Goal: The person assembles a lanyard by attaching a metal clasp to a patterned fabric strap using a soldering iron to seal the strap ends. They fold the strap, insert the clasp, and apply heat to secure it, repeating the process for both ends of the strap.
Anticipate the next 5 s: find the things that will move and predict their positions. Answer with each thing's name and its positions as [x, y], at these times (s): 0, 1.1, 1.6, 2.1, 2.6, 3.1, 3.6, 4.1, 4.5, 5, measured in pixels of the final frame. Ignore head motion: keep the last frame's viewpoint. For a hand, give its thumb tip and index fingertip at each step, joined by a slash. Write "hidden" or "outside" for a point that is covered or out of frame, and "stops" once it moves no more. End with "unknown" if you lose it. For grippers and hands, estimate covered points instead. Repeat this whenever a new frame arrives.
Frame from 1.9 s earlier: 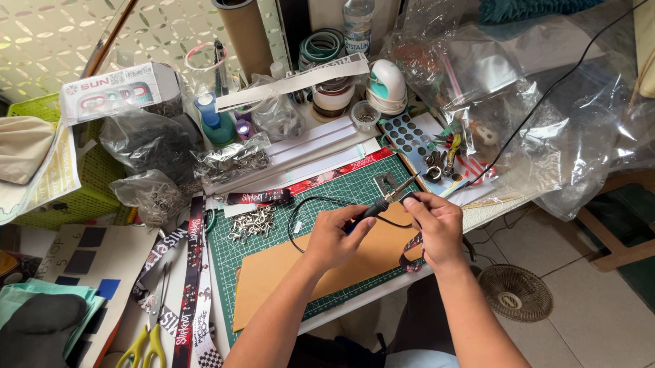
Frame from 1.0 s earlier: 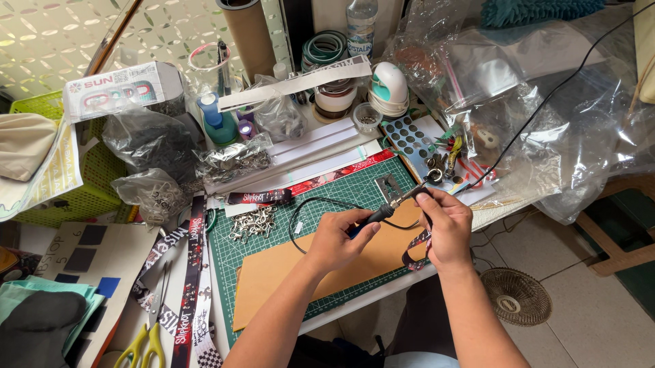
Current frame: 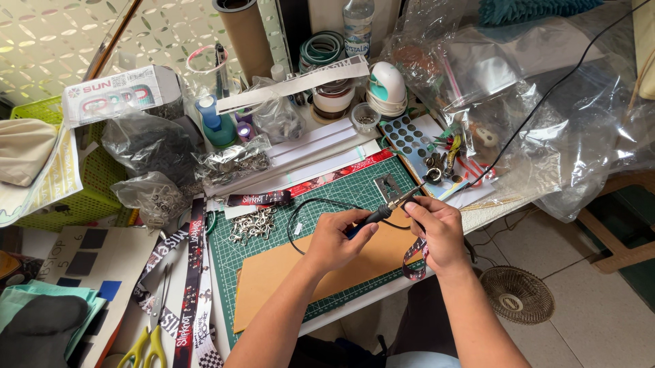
blue and black soldering iron: [379, 215] [371, 161] stops
black printed lanyard strap: [414, 256] [467, 294] [483, 298] [387, 222] [335, 234] [347, 244] [326, 218] [329, 220] [325, 221] [322, 221]
left hand: [374, 226]/[373, 217] [361, 169]/[378, 159] [360, 163]/[377, 160] [404, 272]/[386, 234] [316, 232]/[317, 230] [314, 221]/[312, 195] [306, 213]/[306, 196] [289, 206]/[289, 198] [288, 202]/[290, 199] [308, 210]/[309, 208]
right hand: [412, 206]/[406, 202] [468, 247]/[463, 239] [486, 247]/[478, 242] [384, 221]/[386, 202] [317, 233]/[324, 195] [325, 223]/[328, 224] [330, 228]/[330, 226] [360, 240]/[360, 232] [351, 245]/[354, 235] [317, 212]/[315, 209]

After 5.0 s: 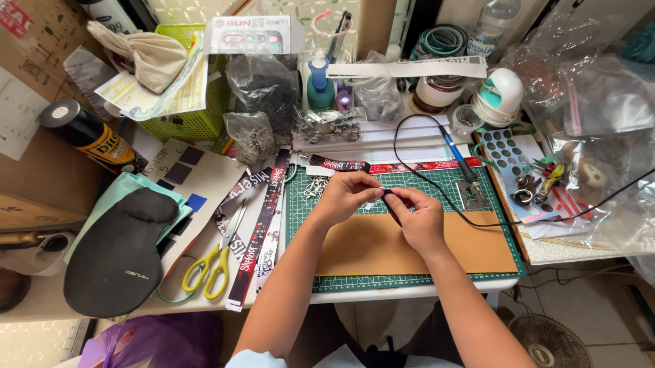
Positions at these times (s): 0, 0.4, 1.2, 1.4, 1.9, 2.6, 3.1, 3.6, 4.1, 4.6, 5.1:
black printed lanyard strap: [390, 205] [396, 208] [402, 204] [405, 207] [401, 216] [398, 213] [402, 210] [406, 221] [413, 231] [413, 240] [415, 252]
metal swivel clasp: hidden hidden hidden hidden hidden hidden hidden hidden [376, 212] [400, 234] [408, 253]
left hand: [379, 191]/[381, 190] [384, 196]/[385, 193] [393, 203]/[396, 198] [394, 204]/[395, 200] [390, 206]/[386, 192] [386, 206]/[382, 201] [306, 191]/[307, 186] [314, 192]/[315, 190] [378, 225]/[378, 213] [396, 242]/[396, 232] [398, 251]/[402, 245]
right hand: [389, 196]/[387, 192] [393, 201]/[393, 197] [400, 206]/[405, 197] [397, 207]/[401, 199] [400, 211]/[398, 204] [395, 206]/[393, 199] [400, 207]/[401, 193] [402, 220]/[401, 214] [408, 232]/[411, 223] [421, 243]/[427, 244] [424, 255]/[425, 258]

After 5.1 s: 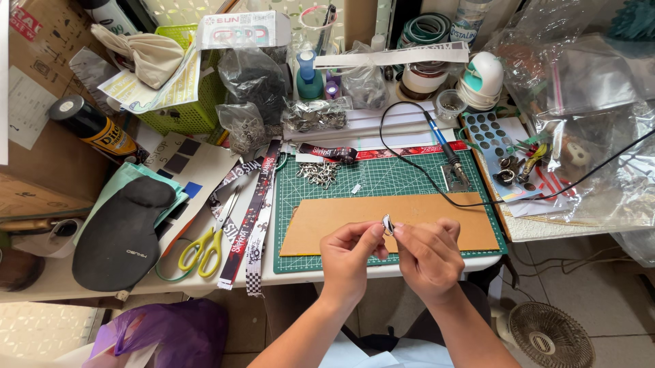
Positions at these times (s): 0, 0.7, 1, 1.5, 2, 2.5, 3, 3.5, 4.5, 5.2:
black printed lanyard strap: [390, 226] [397, 234] [396, 238] [386, 239] [388, 254] [386, 259] [392, 271] [398, 269] [411, 233] [374, 217]
metal swivel clasp: [387, 230] [385, 232] [380, 235] [379, 240] [371, 265] [380, 280] [372, 279] [382, 286] [390, 280] [416, 250]
left hand: [377, 228]/[382, 223] [383, 241]/[376, 214] [380, 242]/[370, 223] [376, 246]/[381, 232] [369, 261]/[376, 254] [375, 265]/[379, 259] [380, 267]/[386, 264] [388, 272]/[394, 270] [396, 267]/[399, 265] [403, 252]/[403, 245]
right hand: [399, 230]/[398, 230] [394, 233]/[412, 224] [390, 236]/[405, 220] [387, 244]/[391, 238] [385, 255]/[388, 245] [388, 265]/[392, 256] [398, 280]/[397, 265] [402, 276]/[404, 264] [411, 267]/[414, 256] [424, 257]/[421, 245]

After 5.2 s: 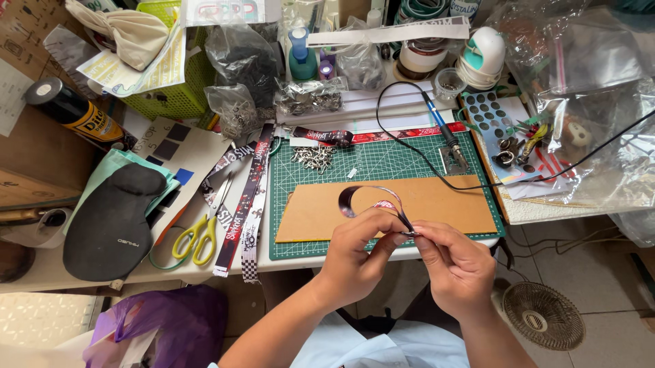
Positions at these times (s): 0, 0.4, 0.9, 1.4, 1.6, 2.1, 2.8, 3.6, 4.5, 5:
black printed lanyard strap: [370, 202] [367, 199] [403, 238] [399, 230] [388, 226] [393, 235] [384, 223] [352, 197] [375, 222] [370, 223]
metal swivel clasp: [413, 235] [425, 244] [445, 233] [438, 233] [435, 237] hidden hidden hidden hidden hidden
left hand: [401, 237]/[400, 230] [403, 235]/[405, 227] [407, 253]/[394, 214] [397, 246]/[407, 222] [400, 237]/[405, 218] [396, 228]/[393, 221] [388, 235]/[391, 212] [368, 228]/[369, 225] [373, 232]/[369, 223] [365, 236]/[366, 229]
right hand: [421, 241]/[418, 230] [414, 250]/[420, 233] [424, 230]/[425, 222] [421, 230]/[423, 221] [416, 234]/[417, 225] [409, 231]/[410, 197] [402, 225]/[398, 205] [384, 230]/[383, 223] stops

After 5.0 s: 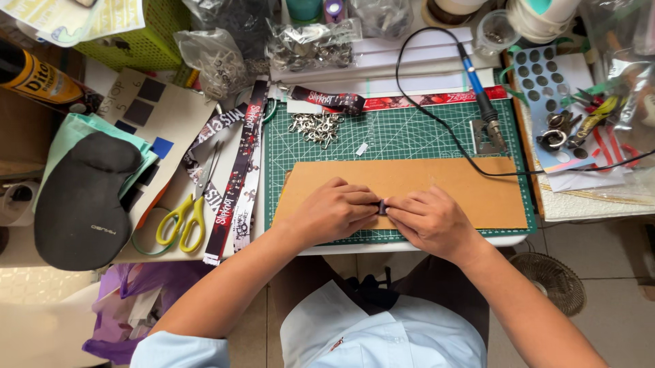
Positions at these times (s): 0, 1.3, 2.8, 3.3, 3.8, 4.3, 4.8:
black printed lanyard strap: [380, 208] [349, 205] stops
right hand: [393, 220]/[390, 213] [407, 216]/[391, 208] [399, 218]/[391, 211] [406, 217]/[392, 207] [408, 216]/[392, 210] [404, 224]/[387, 209] [406, 223]/[387, 211]

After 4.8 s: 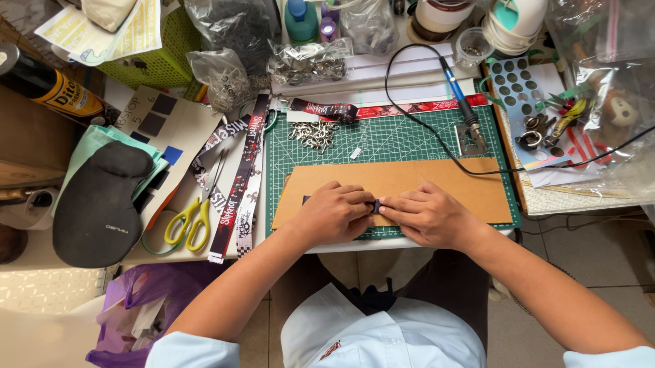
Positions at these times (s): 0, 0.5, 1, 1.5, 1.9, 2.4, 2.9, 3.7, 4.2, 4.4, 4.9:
blue and black soldering iron: [466, 108] [466, 108] [466, 108] [458, 69] [343, 126] [344, 183] [348, 188] [351, 189] [358, 185] [365, 183] [389, 183]
black printed lanyard strap: [343, 204] [343, 205] [367, 207] [353, 205] [341, 205] [341, 205] [353, 205] [357, 206] [362, 207] [363, 207] hidden
left hand: [369, 221]/[368, 212] [383, 163]/[373, 158] [471, 93]/[444, 112] [447, 55]/[449, 59] [333, 124]/[328, 102] [352, 188]/[346, 178] [358, 196]/[349, 187] [359, 196]/[351, 189] [369, 199]/[358, 189] [376, 200]/[364, 188] [394, 195]/[377, 185]
right hand: [399, 223]/[381, 210] [389, 239]/[381, 214] stops

